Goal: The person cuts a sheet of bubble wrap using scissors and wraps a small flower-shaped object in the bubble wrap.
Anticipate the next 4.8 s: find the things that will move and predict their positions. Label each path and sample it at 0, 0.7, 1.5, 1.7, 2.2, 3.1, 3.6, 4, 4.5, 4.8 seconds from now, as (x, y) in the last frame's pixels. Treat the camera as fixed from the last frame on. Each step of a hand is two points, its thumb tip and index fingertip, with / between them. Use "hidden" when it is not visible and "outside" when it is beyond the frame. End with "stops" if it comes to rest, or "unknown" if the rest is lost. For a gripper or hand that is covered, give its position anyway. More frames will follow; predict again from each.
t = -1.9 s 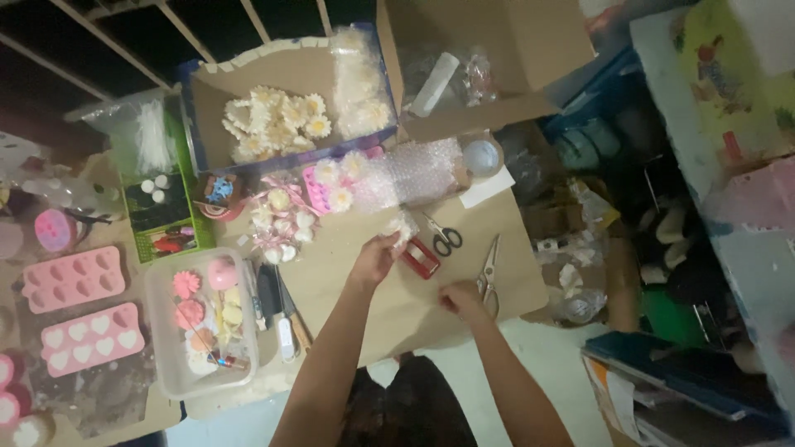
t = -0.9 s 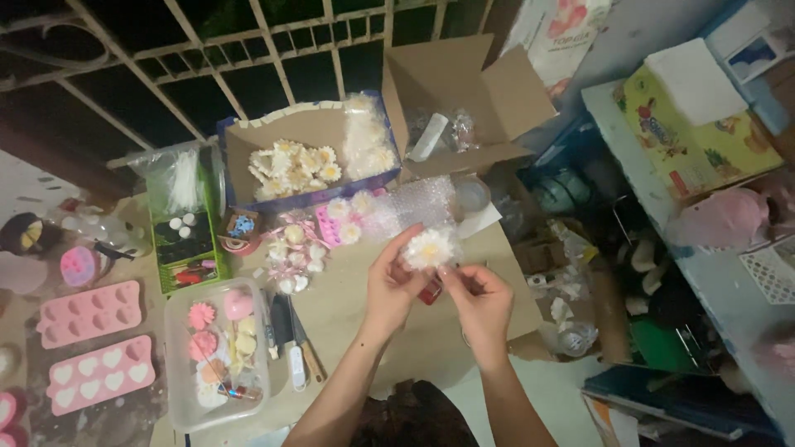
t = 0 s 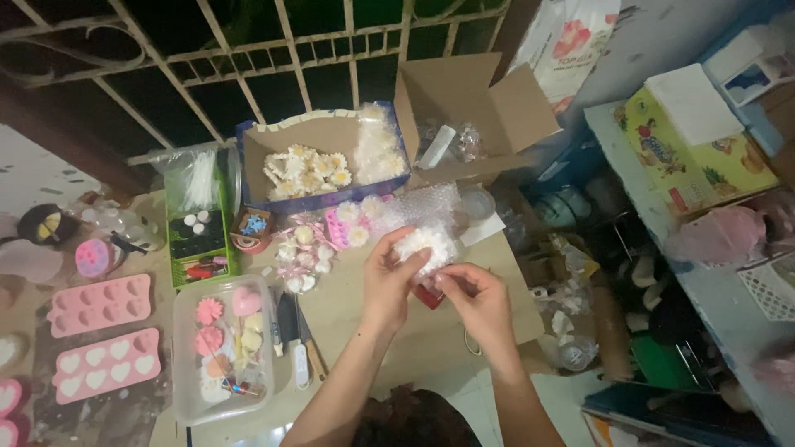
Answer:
bubble-wrapped white daisy: (429, 248) (401, 235) (391, 199) (370, 187) (347, 226) (357, 232) stops
clear bubble wrap sheet: hidden hidden hidden hidden (405, 217) (403, 210) (412, 211) (415, 209) (300, 251) (278, 217)
left hand: (425, 255)/(414, 231) (398, 238)/(390, 224) (347, 247)/(351, 250) (310, 251)/(314, 250) (337, 270)/(340, 270) (399, 216)/(389, 218) (397, 222)/(391, 222) (398, 221)/(402, 203) (287, 235)/(292, 227) (269, 231)/(267, 209)
right hand: (440, 278)/(439, 274) (450, 285)/(447, 273) (402, 204)/(408, 192) (382, 179)/(383, 160) (345, 229)/(349, 223) (412, 226)/(410, 217) (429, 205)/(432, 199) (446, 213)/(439, 213) (347, 190)/(348, 186) (333, 193)/(338, 190)

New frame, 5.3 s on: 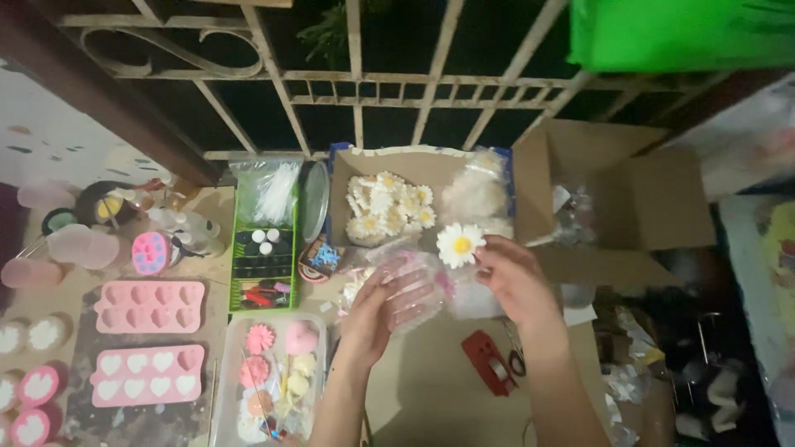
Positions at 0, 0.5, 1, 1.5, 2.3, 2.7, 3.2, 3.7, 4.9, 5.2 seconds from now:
white daisy with yellow center: (461, 245) (522, 421) outside outside (515, 446) outside outside outside outside (493, 401)
clear bubble wrap sheet: (407, 286) (477, 394) (479, 417) (482, 431) (496, 431) (527, 428) (541, 446) outside outside (478, 378)
left hand: (393, 288)/(401, 261) (454, 343)/(474, 332) (460, 357)/(471, 342) (461, 376)/(479, 367) (484, 395)/(496, 380) (506, 420)/(515, 392) outside/(521, 420) outside/(517, 433) (480, 416)/(505, 411) (467, 389)/(464, 359)
right hand: (485, 256)/(483, 243) (528, 379)/(517, 353) (501, 400)/(492, 383) (503, 404)/(493, 387) (536, 404)/(537, 390) outside outside (534, 440)/(540, 393) outside (536, 373)/(535, 354)

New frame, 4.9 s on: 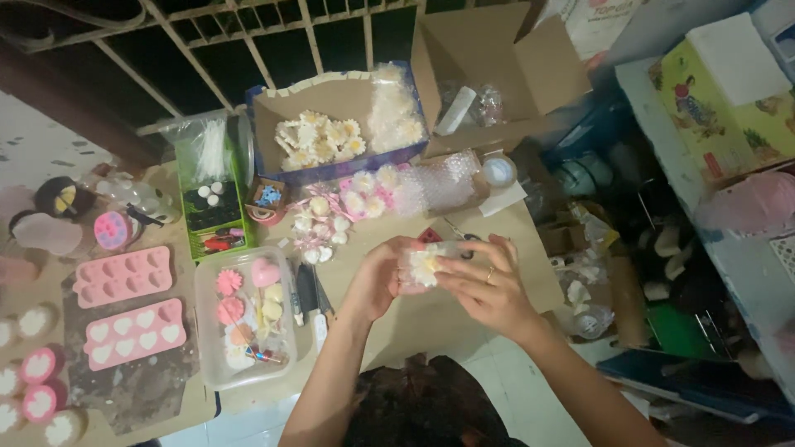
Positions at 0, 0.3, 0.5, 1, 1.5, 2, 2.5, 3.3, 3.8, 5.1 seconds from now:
white daisy with yellow center: (426, 264) (406, 241) (399, 234) (429, 239) (426, 238) (444, 211) (468, 212) (461, 228) (443, 298) hidden
clear bubble wrap sheet: (426, 266) (406, 242) (399, 235) (430, 240) (427, 238) (446, 211) (471, 212) (462, 229) (443, 298) hidden
left hand: (400, 253)/(422, 247) (403, 255)/(395, 233) (393, 243)/(383, 226) (424, 246)/(417, 234) (422, 243)/(415, 233) (449, 230)/(435, 202) (471, 235)/(462, 212) (456, 231)/(439, 214) (434, 292)/(435, 269) (371, 213)/(369, 203)
right hand: (448, 284)/(440, 277) (468, 236)/(465, 222) (460, 251)/(459, 255) (458, 271)/(454, 271) (461, 287)/(459, 289) (494, 257)/(494, 267) (490, 248)/(496, 265) (477, 257)/(480, 252) (444, 307)/(474, 297) (422, 189)/(422, 173)

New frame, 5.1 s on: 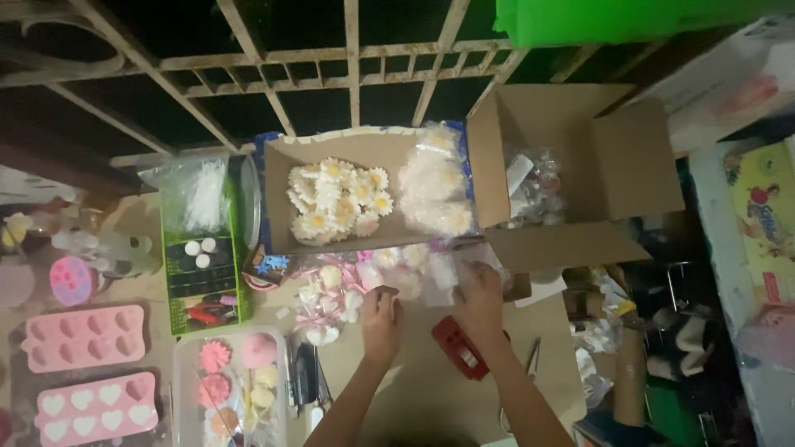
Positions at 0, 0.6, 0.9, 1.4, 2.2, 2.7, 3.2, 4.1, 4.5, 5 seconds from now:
white daisy with yellow center: (380, 202) (380, 202) (380, 202) (380, 202) (380, 202) (380, 202) (400, 189) (488, 433) outside outside
clear bubble wrap sheet: (457, 271) (458, 275) (466, 275) (447, 312) (388, 298) (350, 318) (358, 306) (465, 430) outside (480, 443)
left hand: (395, 300)/(394, 290) (452, 279)/(444, 269) (441, 276)/(437, 280) (440, 289)/(439, 289) (362, 313)/(347, 273) (335, 316)/(356, 302) (372, 314)/(379, 303) (459, 441)/(477, 350) (447, 415)/(498, 383) (456, 409)/(495, 384)
right hand: (459, 284)/(462, 266) (468, 290)/(468, 284) (499, 293)/(504, 292) (471, 344)/(476, 345) (426, 298)/(418, 285) (391, 199)/(395, 179) (404, 193)/(408, 179) (509, 433)/(516, 397) outside/(522, 425) outside/(535, 440)

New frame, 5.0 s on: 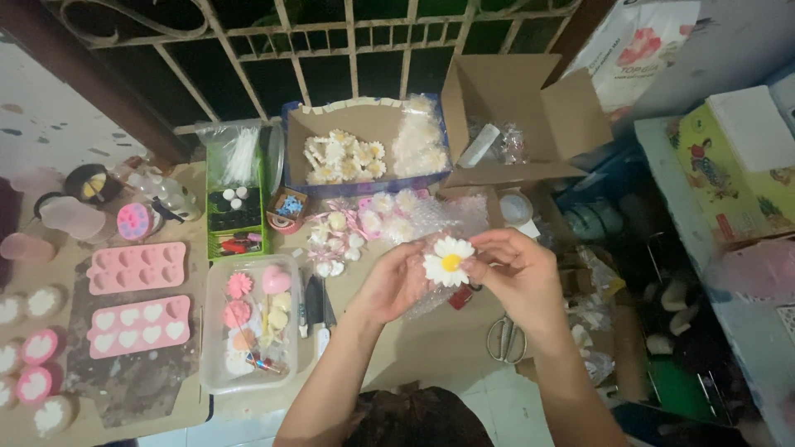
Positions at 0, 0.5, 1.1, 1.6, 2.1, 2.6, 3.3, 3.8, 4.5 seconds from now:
white daisy with yellow center: (450, 262) (444, 265) (448, 274) (453, 296) (449, 317) (446, 312) (434, 337) (425, 274) (436, 250)
clear bubble wrap sheet: (437, 271) (439, 287) (447, 271) (456, 282) (453, 305) (448, 310) (434, 337) (427, 273) (437, 250)
left hand: (418, 243)/(450, 235) (432, 262)/(448, 254) (443, 274)/(456, 251) (433, 305)/(452, 273) (448, 308)/(455, 301) (444, 295)/(462, 282) (431, 327)/(446, 315) (430, 288)/(420, 265) (444, 260)/(434, 241)
right hand: (466, 266)/(470, 242) (456, 265)/(465, 244) (456, 309)/(453, 303) (457, 286)/(482, 267) (459, 293)/(459, 282) (461, 323)/(457, 319) (454, 352)/(444, 341) (461, 294)/(464, 290) (468, 320)/(467, 321)

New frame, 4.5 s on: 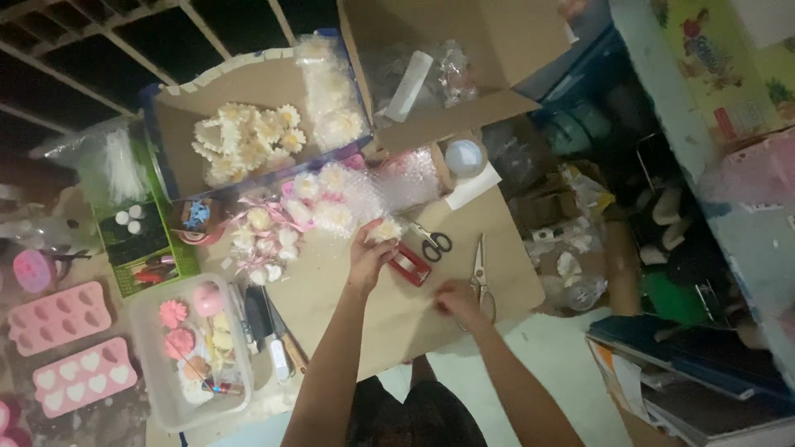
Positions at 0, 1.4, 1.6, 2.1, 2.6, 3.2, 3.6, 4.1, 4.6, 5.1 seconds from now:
white daisy with yellow center: (385, 231) (400, 281) (403, 287) (430, 352) (323, 235) hidden hidden hidden hidden hidden
clear bubble wrap sheet: (385, 232) (407, 279) (408, 288) (433, 351) (323, 235) hidden hidden hidden hidden hidden
clear bubble wrap sheet: (348, 209) (348, 209) (348, 209) (348, 209) (348, 209) (356, 206) (311, 212) (174, 205) (191, 200) (215, 212)
white daisy with yellow center: hidden hidden hidden hidden (310, 144) (310, 144) (310, 144) (310, 144) (315, 131) (286, 189)
left hand: (393, 243)/(380, 221) (415, 309)/(396, 263) (401, 311)/(394, 265) (407, 365)/(429, 330) (341, 246)/(318, 228) (326, 209)/(309, 190) (313, 219)/(311, 209) (193, 220)/(194, 201) (220, 220)/(219, 196) (218, 208)/(252, 182)
right hand: (435, 296)/(435, 296) (432, 314)/(441, 321) (429, 323)/(435, 315) (455, 359)/(468, 357) (453, 296)/(461, 289) (362, 232)/(365, 242) (350, 227)/(352, 222) (306, 149)/(320, 134) (319, 140)/(330, 131) (300, 198)/(304, 168)

